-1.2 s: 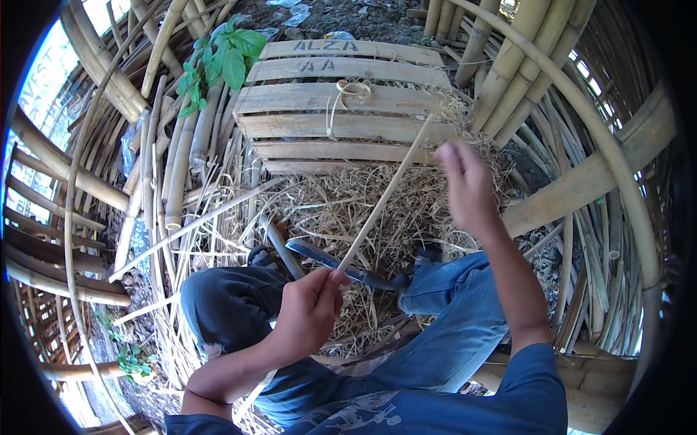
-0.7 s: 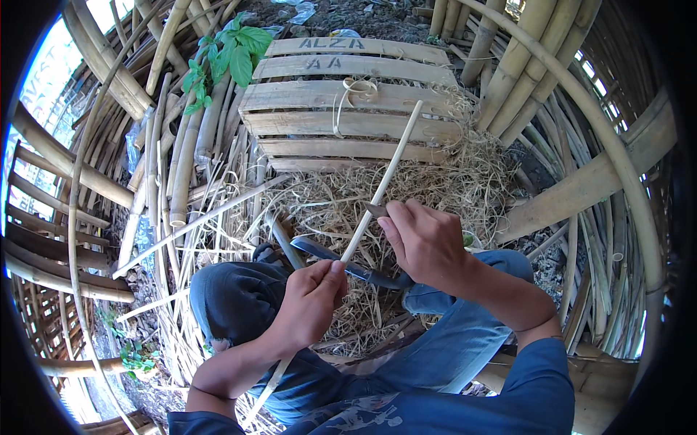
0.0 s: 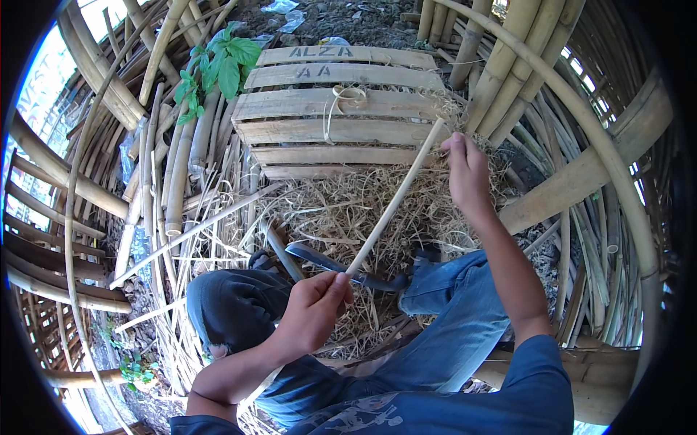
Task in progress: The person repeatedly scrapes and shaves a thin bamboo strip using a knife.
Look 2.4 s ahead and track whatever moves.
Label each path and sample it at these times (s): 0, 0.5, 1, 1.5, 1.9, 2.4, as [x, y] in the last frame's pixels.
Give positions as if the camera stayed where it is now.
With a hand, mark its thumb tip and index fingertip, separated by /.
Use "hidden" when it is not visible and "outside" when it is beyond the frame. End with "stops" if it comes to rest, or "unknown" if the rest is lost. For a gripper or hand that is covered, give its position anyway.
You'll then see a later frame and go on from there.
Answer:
thin bamboo strip: [358, 261] [339, 248] [340, 250] [330, 257] [340, 245] [339, 245]
small knife: [374, 209] [377, 204] [397, 173] [376, 206] [357, 233] [376, 201]
left hand: [344, 274]/[350, 301] [333, 275]/[333, 265] [328, 282]/[329, 272] [321, 286]/[322, 278] [333, 275]/[331, 260] [332, 276]/[330, 259]
right hand: [450, 139]/[443, 150] [383, 214]/[395, 216] [401, 184]/[411, 189] [470, 128]/[474, 142] [361, 241]/[376, 241] [379, 209]/[395, 208]

